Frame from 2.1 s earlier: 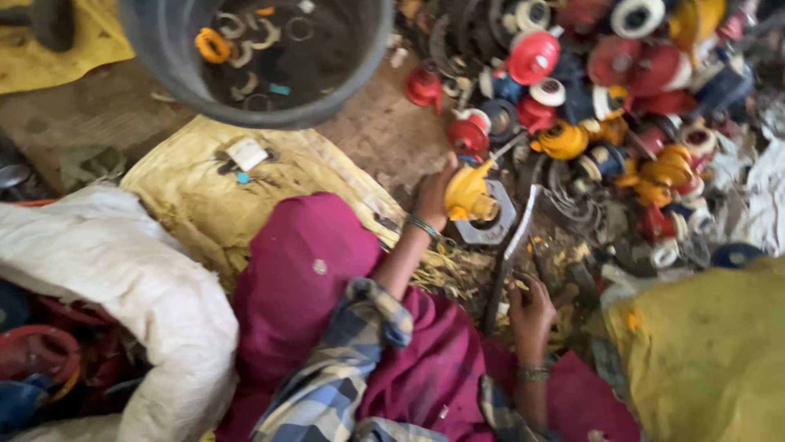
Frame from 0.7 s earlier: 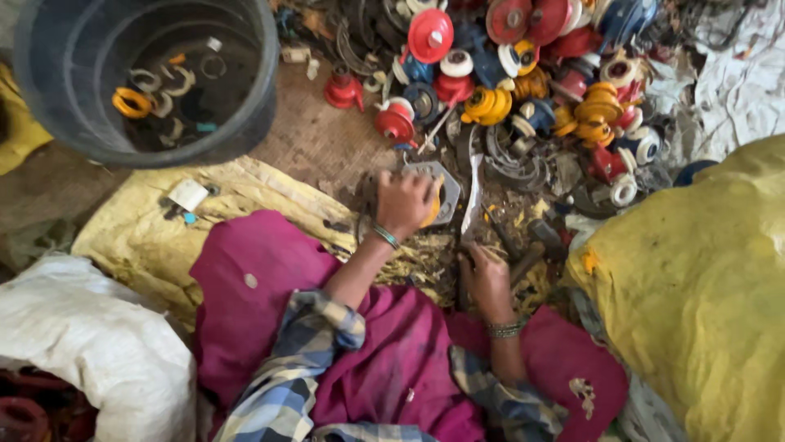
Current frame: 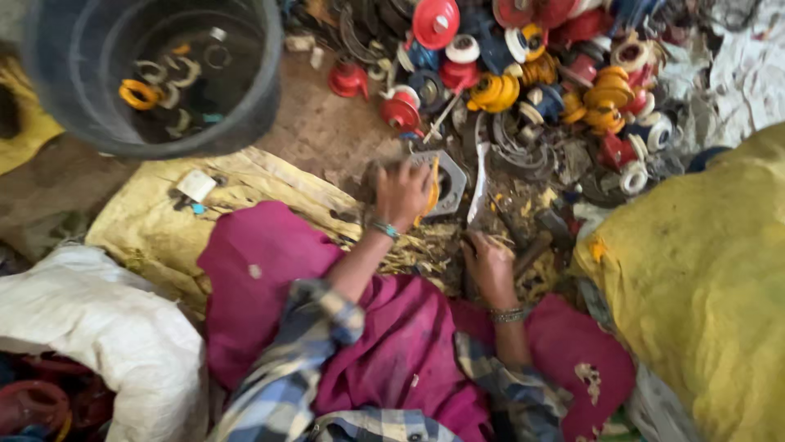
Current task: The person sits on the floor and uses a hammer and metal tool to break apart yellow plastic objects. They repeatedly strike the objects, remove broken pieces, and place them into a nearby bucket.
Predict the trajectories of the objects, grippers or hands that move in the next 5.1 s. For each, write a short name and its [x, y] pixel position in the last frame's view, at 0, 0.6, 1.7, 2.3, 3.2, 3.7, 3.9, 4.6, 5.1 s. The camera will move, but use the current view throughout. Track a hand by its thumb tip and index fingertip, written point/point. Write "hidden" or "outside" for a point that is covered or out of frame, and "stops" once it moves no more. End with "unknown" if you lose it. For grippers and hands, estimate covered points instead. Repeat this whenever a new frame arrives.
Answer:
yellow plastic regulator housing: [429, 196] [411, 182] [442, 223] [440, 221] [422, 184] [421, 175] [423, 172] [440, 204] [440, 198]
left hand: [432, 173]/[429, 161] [403, 159]/[425, 159] [441, 175]/[455, 201] [438, 174]/[453, 200] [396, 148]/[414, 156] [391, 142]/[406, 156] [400, 141]/[411, 160] [457, 185]/[443, 180] [446, 171]/[440, 170]
right hand: [466, 244]/[470, 234] [459, 242]/[461, 231] [460, 247]/[462, 230] [461, 252]/[465, 235] [441, 262]/[447, 247] [281, 86]/outside [378, 159]/[374, 125] [467, 243]/[467, 233] [470, 241]/[473, 231]

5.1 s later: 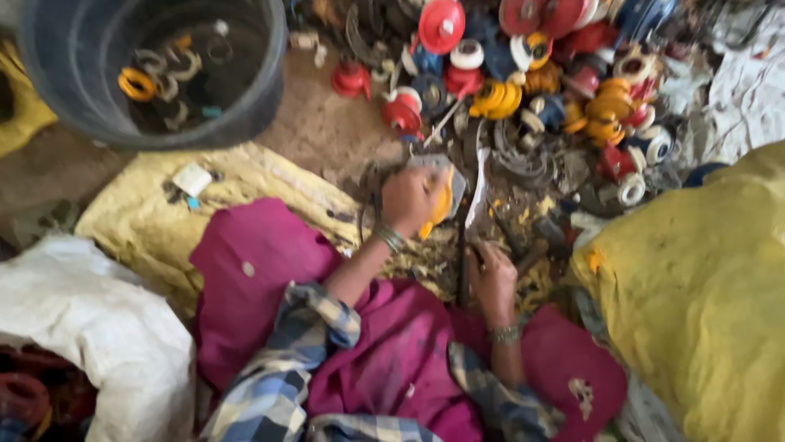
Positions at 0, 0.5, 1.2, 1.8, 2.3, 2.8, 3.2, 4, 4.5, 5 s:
yellow plastic regulator housing: [439, 203] [432, 203] [441, 223] [411, 198] [395, 199] [396, 202] stops
long curved metal blade: [471, 211] [471, 211] [471, 211] [474, 201] [485, 200] [419, 189] [436, 182] [448, 185] [423, 196] [431, 184]
left hand: [446, 176]/[440, 174] [419, 158]/[442, 173] [437, 181]/[447, 199] [403, 157]/[408, 167] [366, 155]/[381, 156] [364, 161]/[374, 165] [361, 161]/[372, 162] [359, 161]/[380, 170] [355, 166]/[383, 189] [353, 168]/[379, 191]
right hand: [467, 247]/[471, 237] [449, 247]/[466, 222] [449, 250]/[462, 233] [449, 252]/[477, 224] [472, 237]/[479, 241] [428, 247]/[439, 240] [435, 243]/[445, 243] [442, 242]/[451, 244] [431, 242]/[444, 238] [435, 244]/[445, 238]

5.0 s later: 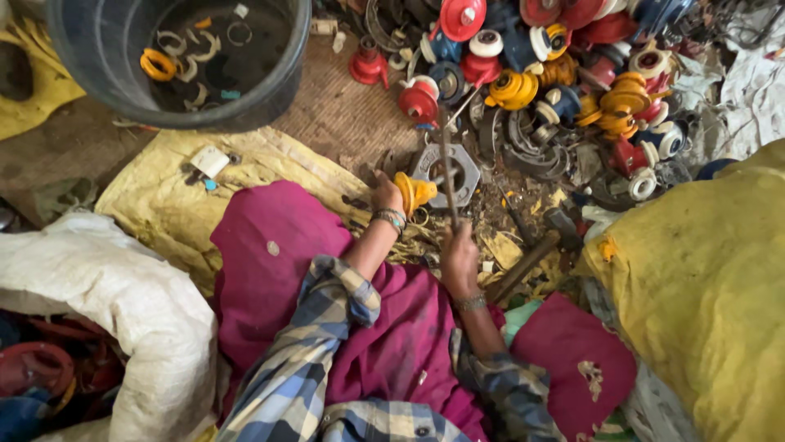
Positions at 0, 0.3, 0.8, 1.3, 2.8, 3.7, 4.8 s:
yellow plastic regulator housing: [413, 192] [412, 191] [414, 191] [414, 189] [433, 146] [427, 163] [411, 176]
long curved metal blade: [446, 172] [437, 184] [472, 170] [471, 167] [498, 187] [486, 192] [484, 172]
left hand: [371, 153]/[394, 178] [372, 156]/[396, 184] [368, 153]/[397, 172] [395, 149]/[404, 163] [435, 148]/[422, 141] [426, 181]/[420, 151] [391, 158]/[391, 150]
right hand: [449, 231]/[459, 226] [448, 229]/[456, 226] [463, 224]/[463, 233] [459, 229]/[466, 232] [475, 227]/[491, 228] [461, 235]/[482, 222] [465, 232]/[476, 228]

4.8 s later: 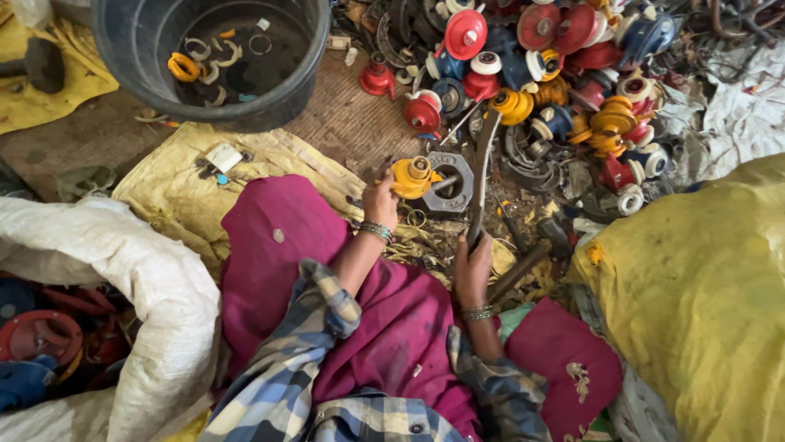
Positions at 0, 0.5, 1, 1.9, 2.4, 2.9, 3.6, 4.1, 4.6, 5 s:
yellow plastic regulator housing: [412, 178] [409, 188] [408, 190] [406, 191] [397, 191] [409, 183] [408, 185] [403, 181] [411, 188] [411, 190]
long curved metal blade: [481, 178] [447, 173] [430, 181] [509, 145] [489, 157] [452, 168] [589, 151] [523, 147] [518, 148] [506, 155]
left hand: [395, 159]/[395, 153] [400, 177]/[398, 176] [396, 182]/[404, 188] [395, 183]/[395, 186] [383, 183]/[393, 188] [399, 173]/[404, 185] [399, 174]/[403, 186] [393, 171]/[401, 184] [403, 180]/[407, 193] [405, 179]/[408, 193]
right hand: [461, 232]/[472, 229] [438, 239]/[453, 225] [427, 229]/[443, 225] [474, 224]/[492, 216] [467, 221]/[478, 217] [444, 234]/[457, 228] [478, 240]/[513, 234] [484, 227]/[494, 225] [465, 240]/[474, 235] [474, 224]/[485, 222]

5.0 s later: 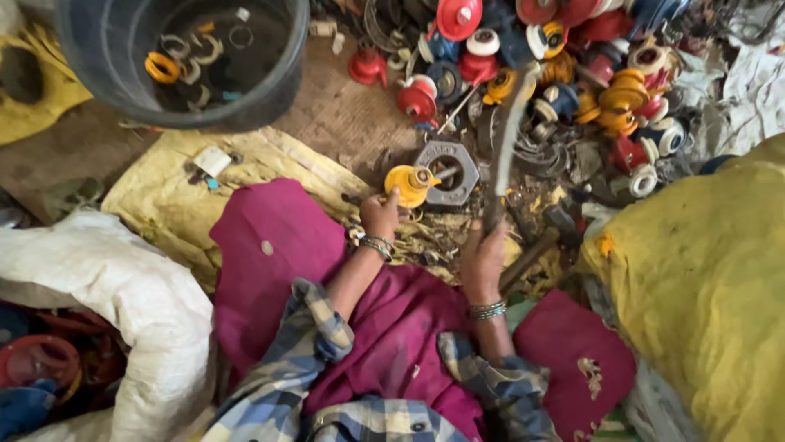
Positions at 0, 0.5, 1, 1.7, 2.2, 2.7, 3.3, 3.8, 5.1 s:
yellow plastic regulator housing: [407, 185] [406, 186] [407, 183] [399, 179] [405, 181] [402, 182] [401, 178] [407, 173] [379, 139]
long curved metal blade: [507, 145] [477, 163] [459, 169] [523, 143] [467, 175] [434, 186] [429, 177] [468, 160] [506, 171]
left hand: [401, 174]/[405, 188] [396, 179]/[399, 195] [398, 173]/[399, 197] [386, 168]/[392, 187] [395, 171]/[389, 194] [391, 173]/[396, 192] [391, 168]/[401, 191] [394, 168]/[402, 179] [367, 151]/[379, 151]
right hand: [475, 220]/[487, 217] [456, 219]/[475, 211] [441, 215]/[454, 212] [482, 215]/[489, 220] [449, 220]/[469, 207] [446, 219]/[465, 208] [442, 219]/[454, 213] [450, 219]/[459, 223] [440, 157]/[444, 145]

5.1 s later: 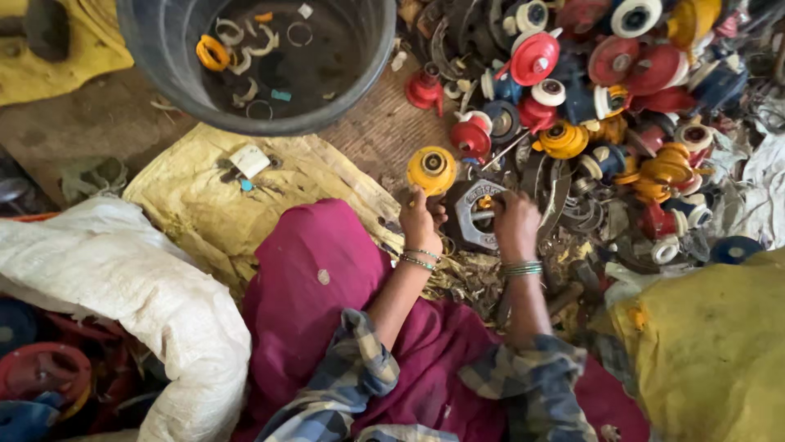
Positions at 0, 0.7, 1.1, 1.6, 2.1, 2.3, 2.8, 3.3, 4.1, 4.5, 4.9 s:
yellow plastic regulator housing: [430, 171] [500, 192] [519, 258] [521, 269] [507, 270] [510, 265] [481, 289] [465, 230] [472, 235] [473, 231] [472, 227]
wooden-handled hammer: [567, 296] [567, 296] [567, 296] [567, 296] [567, 296] [567, 296] [567, 296] [567, 297] [574, 308] [579, 289] [496, 269]
left hand: [417, 180]/[427, 182] [469, 192]/[476, 200] [494, 234]/[498, 246] [505, 264]/[492, 259] [501, 274]/[481, 277] [511, 280]/[495, 283] [463, 279]/[496, 261] [442, 224]/[463, 198] [455, 218]/[457, 214] [457, 213]/[455, 208] [456, 210]/[459, 207]
right hand: [490, 201]/[496, 189] [506, 252]/[531, 223] [522, 292]/[562, 249] [549, 274]/[522, 261] [536, 269]/[507, 258] [525, 271]/[516, 254] [480, 290]/[492, 263] [545, 294]/[574, 302] [586, 275]/[580, 277] [548, 301]/[568, 290] [476, 292]/[509, 272]

